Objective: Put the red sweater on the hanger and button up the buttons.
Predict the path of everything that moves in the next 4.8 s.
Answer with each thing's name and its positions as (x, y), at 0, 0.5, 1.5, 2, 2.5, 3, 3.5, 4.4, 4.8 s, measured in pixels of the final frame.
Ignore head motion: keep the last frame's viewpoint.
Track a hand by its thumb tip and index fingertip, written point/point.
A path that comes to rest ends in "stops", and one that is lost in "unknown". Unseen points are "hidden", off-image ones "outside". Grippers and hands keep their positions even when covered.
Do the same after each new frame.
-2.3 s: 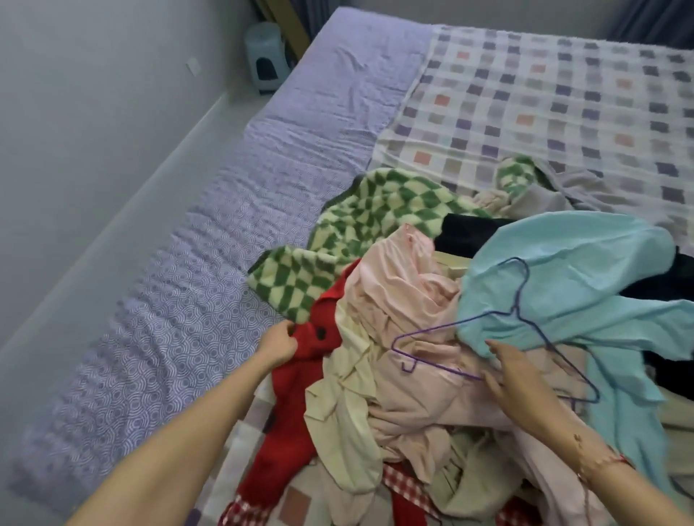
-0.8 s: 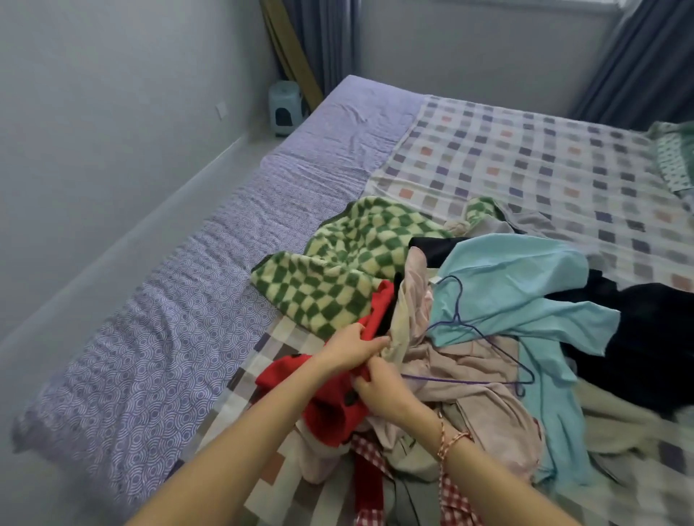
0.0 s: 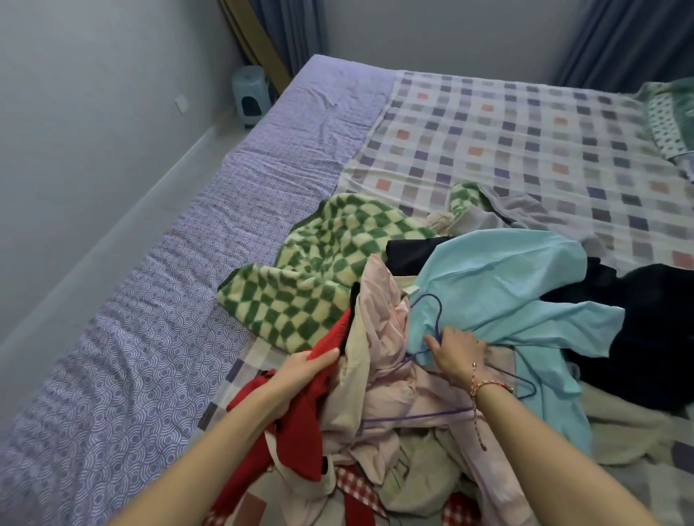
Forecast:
red cardigan sweater: (301, 418) (266, 397) hidden outside outside outside outside (406, 520) outside
purple wire hanger: (439, 374) (473, 346) (485, 470) (581, 221) outside outside outside (468, 386) (372, 406)
left hand: (339, 351)/(338, 365) (284, 326)/(293, 330) unknown
right hand: (426, 331)/(441, 339) (433, 308)/(457, 335) unknown

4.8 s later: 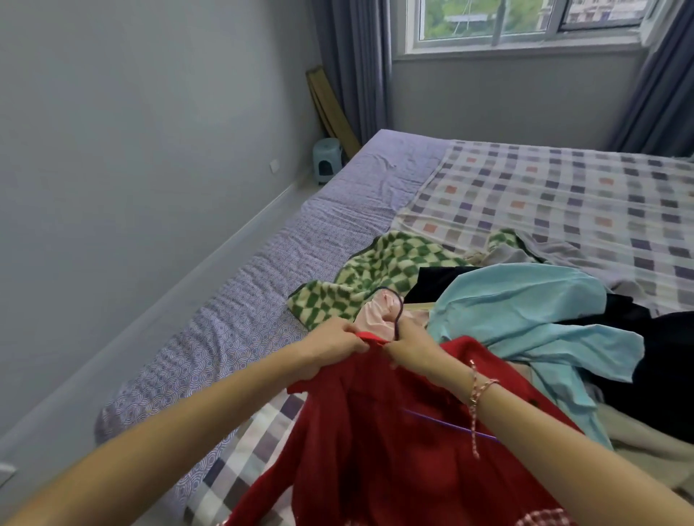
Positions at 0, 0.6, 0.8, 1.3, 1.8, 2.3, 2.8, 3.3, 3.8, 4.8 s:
red cardigan sweater: (396, 445) (412, 443) (408, 443) (385, 437) (413, 430) (424, 430) (406, 403) (452, 425) (535, 427) (464, 371)
purple wire hanger: (401, 374) (387, 358) (354, 356) (342, 366) (363, 345) (389, 312) (369, 283) (442, 276) (532, 242) (470, 286)
left hand: (368, 349)/(366, 353) (367, 351)/(377, 344) (340, 349)/(350, 337) (317, 350)/(330, 344) (332, 337)/(354, 331) (375, 319)/(383, 321) (348, 290)/(355, 282) (355, 310)/(354, 305) (351, 317)/(344, 320) (418, 325)/(411, 328)
right hand: (380, 350)/(379, 331) (416, 329)/(413, 311) (458, 350)/(449, 342) (434, 364)/(446, 372) (482, 320)/(500, 319) (401, 330)/(434, 335) (421, 298)/(452, 309) (513, 270)/(517, 282) (673, 256)/(654, 290) (453, 334)/(460, 332)

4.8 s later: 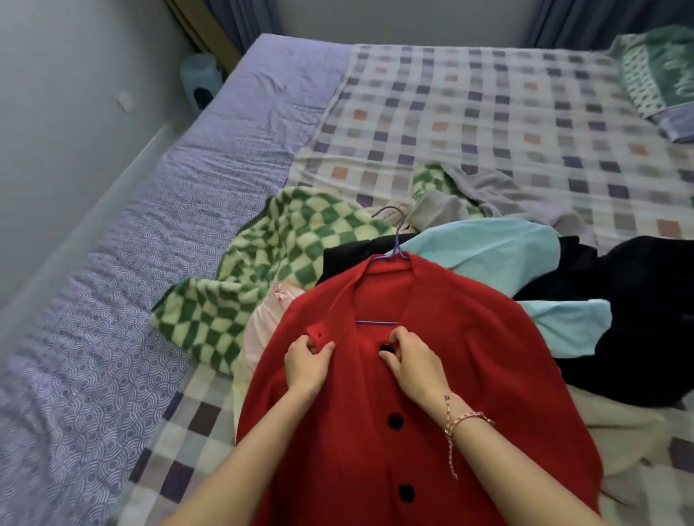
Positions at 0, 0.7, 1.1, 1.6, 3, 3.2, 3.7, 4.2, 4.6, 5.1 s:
red cardigan sweater: (401, 401) (414, 409) (416, 418) (417, 414) (398, 416) (399, 421) (403, 442) (413, 468) (413, 470) (408, 461)
left hand: (332, 340)/(320, 350) (374, 343)/(384, 349) (380, 347)/(387, 355) (389, 353)/(397, 357) (353, 414)/(333, 393) (353, 418)/(348, 427) (364, 456)/(369, 467) (386, 470)/(394, 492) (378, 503)/outside (352, 431)/(331, 430)
right hand: (380, 347)/(390, 340) (398, 338)/(397, 337) (389, 350)/(397, 346) (401, 349)/(399, 351) (392, 425)/(393, 409) (390, 427)/(394, 421) (410, 446)/(408, 445) (403, 490)/(399, 489) (419, 483)/(416, 486) (404, 479)/(402, 484)

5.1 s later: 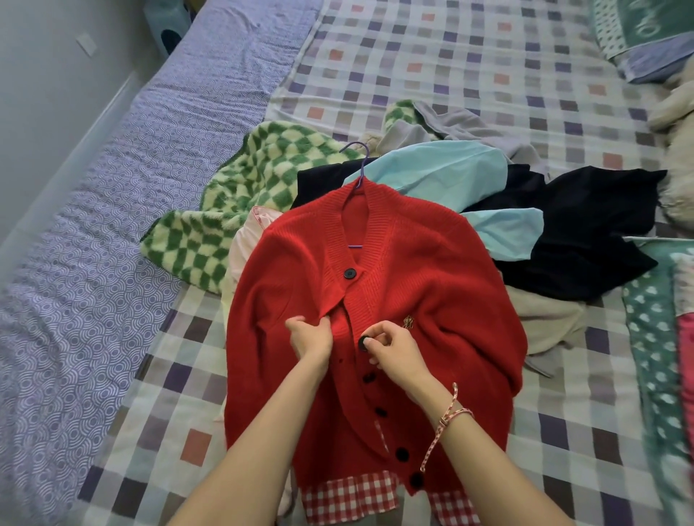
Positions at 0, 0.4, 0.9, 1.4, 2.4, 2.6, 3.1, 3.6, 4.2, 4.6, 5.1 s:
red cardigan sweater: (369, 331) (370, 327) (372, 327) (371, 324) (367, 320) (368, 318) (369, 320) (370, 317) (368, 319) (370, 324) (377, 357)
left hand: (324, 314)/(307, 318) (339, 315)/(342, 325) (350, 317)/(356, 317) (352, 319)/(357, 321) (344, 314)/(346, 319) (347, 324)/(349, 326) (346, 322)/(351, 327) (338, 310)/(341, 313) (358, 385)/(353, 387) (361, 422)/(355, 414) (372, 440)/(373, 445)
right hand: (364, 340)/(361, 339) (368, 325)/(366, 323) (365, 313)/(361, 307) (361, 315)/(357, 314) (358, 318)/(362, 321) (359, 318)/(361, 324) (363, 317)/(359, 333) (373, 318)/(366, 324) (380, 371)/(375, 360) (373, 370)/(374, 371) (395, 431)/(386, 430)

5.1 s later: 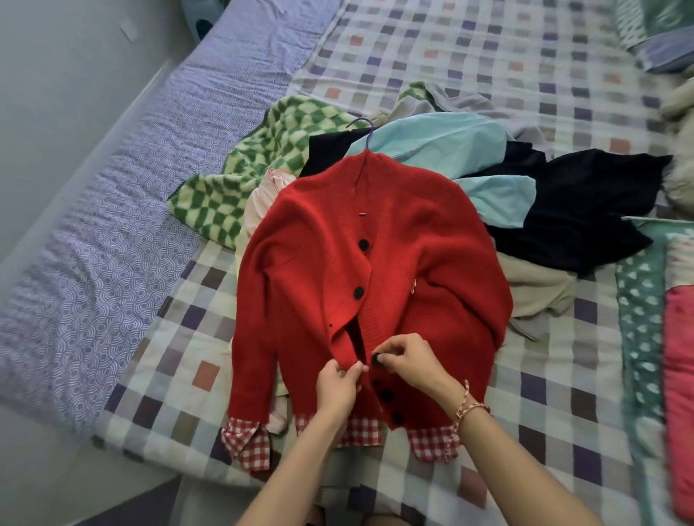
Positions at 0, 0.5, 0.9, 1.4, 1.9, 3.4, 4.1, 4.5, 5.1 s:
red cardigan sweater: (369, 295) (372, 296) (375, 292) (373, 288) (374, 285) (370, 281) (373, 278) (371, 277) (371, 284)
left hand: (359, 366)/(359, 368) (325, 344)/(319, 347) (353, 336)/(343, 327) (359, 330)/(361, 337) (355, 334)/(364, 342) (358, 336)/(358, 314) (358, 335)/(361, 319) (386, 340)/(357, 324) (359, 348)/(363, 351)
right hand: (379, 358)/(371, 357) (385, 359)/(380, 357) (381, 353)/(376, 350) (369, 338)/(367, 334) (368, 334)/(368, 331) (374, 334)/(369, 336) (369, 330)/(372, 338) (368, 317)/(376, 325) (368, 358)/(365, 352)

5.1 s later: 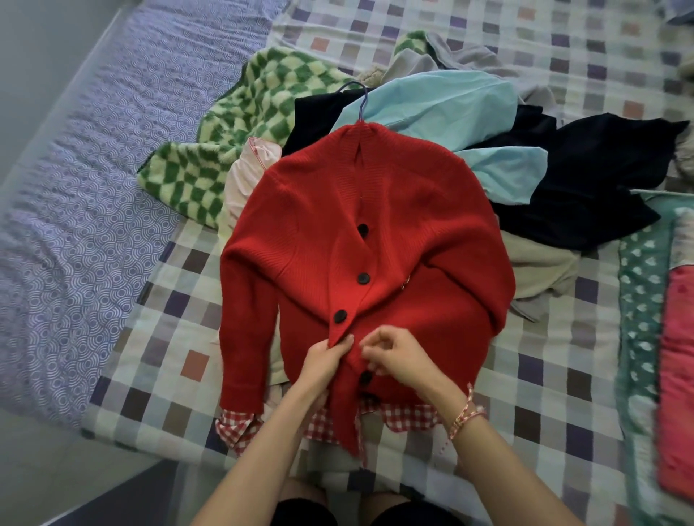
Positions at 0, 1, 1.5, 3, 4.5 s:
red cardigan sweater: (367, 271) (366, 289) (370, 288) (365, 277) (365, 275)
left hand: (354, 339)/(358, 343) (359, 388)/(358, 390) (355, 388)/(369, 391) (362, 377)/(359, 377) (368, 388)/(366, 373)
right hand: (364, 351)/(361, 347) (374, 392)/(362, 390) (377, 381)/(376, 386) (365, 372)/(364, 373) (352, 374)/(357, 386)

